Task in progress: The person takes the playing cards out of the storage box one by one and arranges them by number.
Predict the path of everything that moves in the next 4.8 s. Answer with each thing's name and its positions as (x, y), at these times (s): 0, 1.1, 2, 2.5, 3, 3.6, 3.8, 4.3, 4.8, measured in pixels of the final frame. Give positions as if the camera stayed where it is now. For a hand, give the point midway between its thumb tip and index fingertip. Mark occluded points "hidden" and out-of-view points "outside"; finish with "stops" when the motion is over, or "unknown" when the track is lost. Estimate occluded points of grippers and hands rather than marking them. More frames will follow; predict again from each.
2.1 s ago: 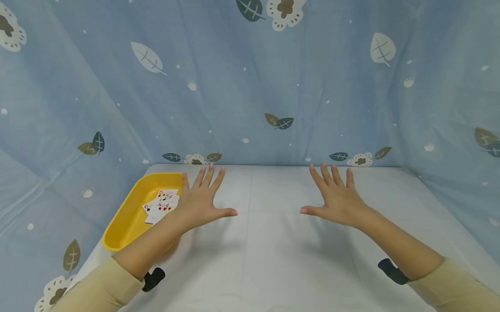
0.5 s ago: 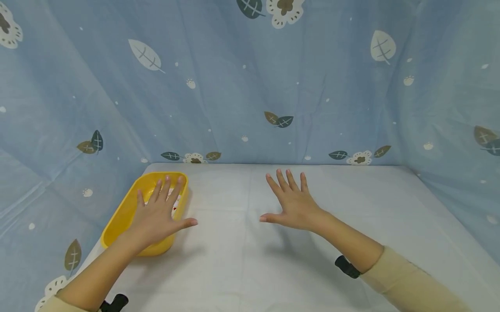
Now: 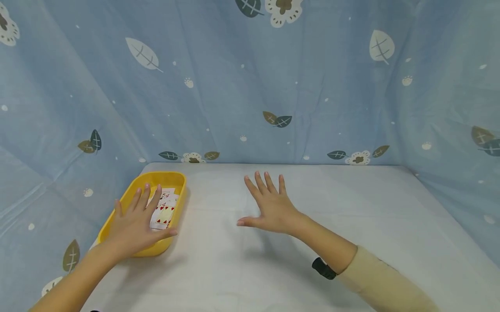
yellow plastic storage box: (143, 211) (143, 211) (145, 212) (147, 212) (148, 211) (154, 211) (155, 211) (159, 212) (165, 211)
four of hearts playing card: (163, 216) (163, 216) (163, 214) (165, 214) (167, 214) (173, 214) (174, 214) (177, 215) (182, 213)
left hand: (164, 209) (123, 220) (110, 223) (112, 225) (113, 224) (119, 224) (120, 224) (126, 224) (132, 225)
right hand: (239, 200) (189, 215) (160, 219) (161, 218) (164, 219) (169, 220) (171, 220) (176, 221) (182, 220)

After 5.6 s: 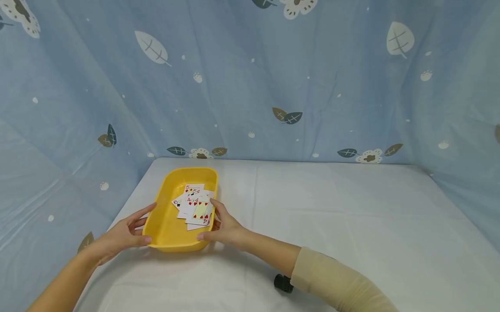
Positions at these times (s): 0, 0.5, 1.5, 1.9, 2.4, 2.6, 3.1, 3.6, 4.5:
yellow plastic storage box: (182, 209) (189, 208) (205, 208) (211, 209) (220, 209) (224, 210) (233, 212) (242, 213) (257, 216)
four of hearts playing card: (199, 211) (206, 210) (220, 210) (225, 212) (233, 212) (237, 214) (246, 214) (254, 215) (267, 219)
left hand: (150, 223) (157, 223) (176, 221) (181, 222) (190, 221) (194, 223) (205, 224) (215, 224) (229, 228)
right hand: (200, 218) (208, 218) (224, 219) (230, 220) (240, 222) (244, 223) (254, 225) (263, 226) (279, 231)

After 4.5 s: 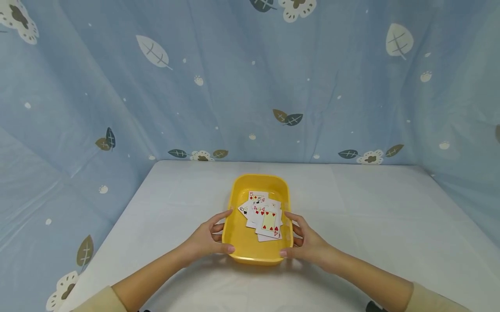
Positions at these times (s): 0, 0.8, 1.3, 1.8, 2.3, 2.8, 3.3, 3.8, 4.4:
yellow plastic storage box: (259, 218) (269, 222) (276, 224) (279, 226) (281, 228) stops
four of hearts playing card: (269, 221) (278, 225) (284, 228) (287, 229) (289, 231) stops
left hand: (231, 230) (242, 234) (248, 238) (252, 240) (252, 242) (253, 239) stops
right hand: (280, 233) (293, 237) (300, 240) (306, 243) (306, 245) (308, 240) (315, 220) (305, 209) (291, 214)

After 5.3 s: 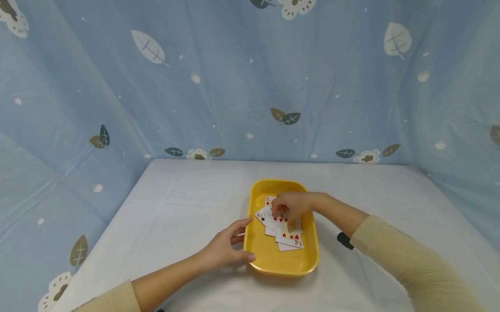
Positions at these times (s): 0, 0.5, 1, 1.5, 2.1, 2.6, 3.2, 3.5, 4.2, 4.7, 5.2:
four of hearts playing card: (289, 229) (286, 228) (281, 226) (279, 213) (278, 199) (290, 180) (306, 170) (315, 167) (321, 172) (321, 178) (320, 182)
right hand: (280, 225) (282, 226) (277, 222) (276, 208) (282, 195) (296, 180) (314, 170) (322, 168) (330, 171) (329, 178) (327, 183)

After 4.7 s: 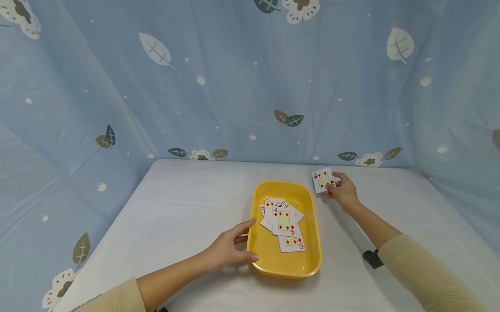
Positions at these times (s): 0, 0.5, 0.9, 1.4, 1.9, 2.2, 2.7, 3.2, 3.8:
right hand: (331, 180) (329, 185) (328, 187) (328, 190) (314, 184) (308, 180) (290, 191) (277, 216) (279, 220)

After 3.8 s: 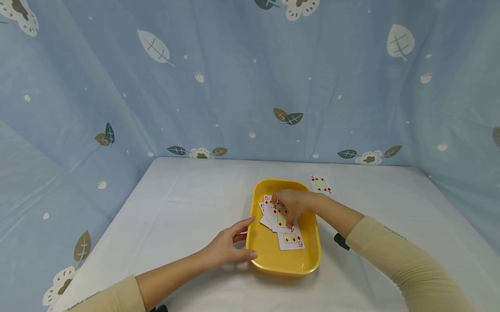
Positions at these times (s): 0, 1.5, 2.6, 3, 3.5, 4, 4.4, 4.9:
four of diamonds playing card: (283, 218) (274, 209) (302, 188) (319, 181) (338, 175) (348, 175) (349, 180) (347, 183)
right hand: (278, 218) (274, 200) (304, 178) (321, 173) (342, 166) (353, 167) (353, 171) (351, 175)

